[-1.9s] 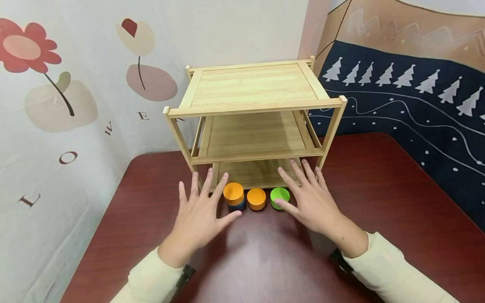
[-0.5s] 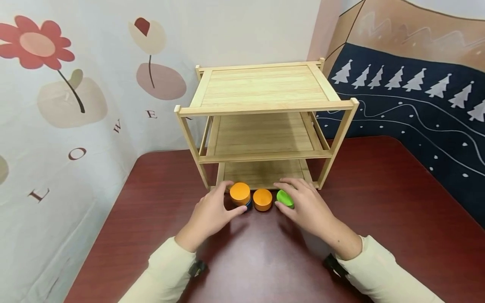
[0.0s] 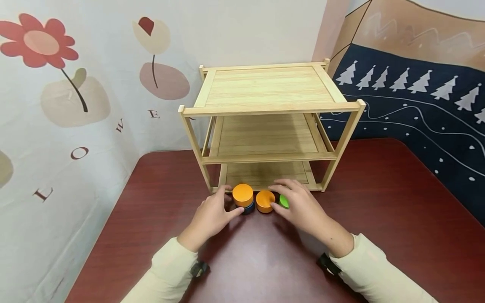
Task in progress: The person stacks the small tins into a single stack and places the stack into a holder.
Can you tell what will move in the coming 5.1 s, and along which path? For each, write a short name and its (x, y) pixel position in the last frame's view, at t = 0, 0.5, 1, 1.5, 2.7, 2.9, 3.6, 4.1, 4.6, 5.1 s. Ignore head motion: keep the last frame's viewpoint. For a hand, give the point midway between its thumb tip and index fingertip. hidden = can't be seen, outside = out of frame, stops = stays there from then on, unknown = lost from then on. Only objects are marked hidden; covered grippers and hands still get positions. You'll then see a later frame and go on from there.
right hand: (263, 198) (260, 199) (260, 199) (255, 200) (258, 205) stops

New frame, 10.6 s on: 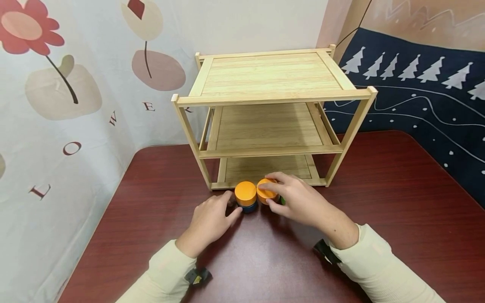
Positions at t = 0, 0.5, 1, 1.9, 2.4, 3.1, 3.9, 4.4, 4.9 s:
small orange tin: (267, 191) (267, 190) (264, 188) (256, 184) (251, 184) (246, 185) stops
right hand: (257, 195) (256, 195) (253, 195) (244, 191) (239, 191) (234, 190) (233, 190) (236, 189) (247, 190)

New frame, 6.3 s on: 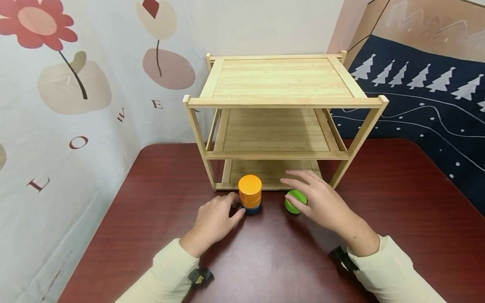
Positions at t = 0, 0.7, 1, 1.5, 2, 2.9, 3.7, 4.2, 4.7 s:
right hand: (277, 190) (280, 191) (280, 192) (280, 194) (280, 195) (282, 199) (283, 202) stops

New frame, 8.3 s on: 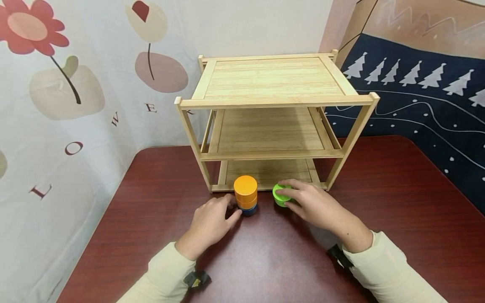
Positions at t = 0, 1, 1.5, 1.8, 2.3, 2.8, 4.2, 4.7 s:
small green tin: (282, 195) (280, 192) (279, 190) (279, 189) (278, 188) (277, 187) (274, 191) (272, 195)
right hand: (274, 199) (271, 196) (271, 196) (271, 195) (271, 194) (270, 195) (265, 200) (263, 204)

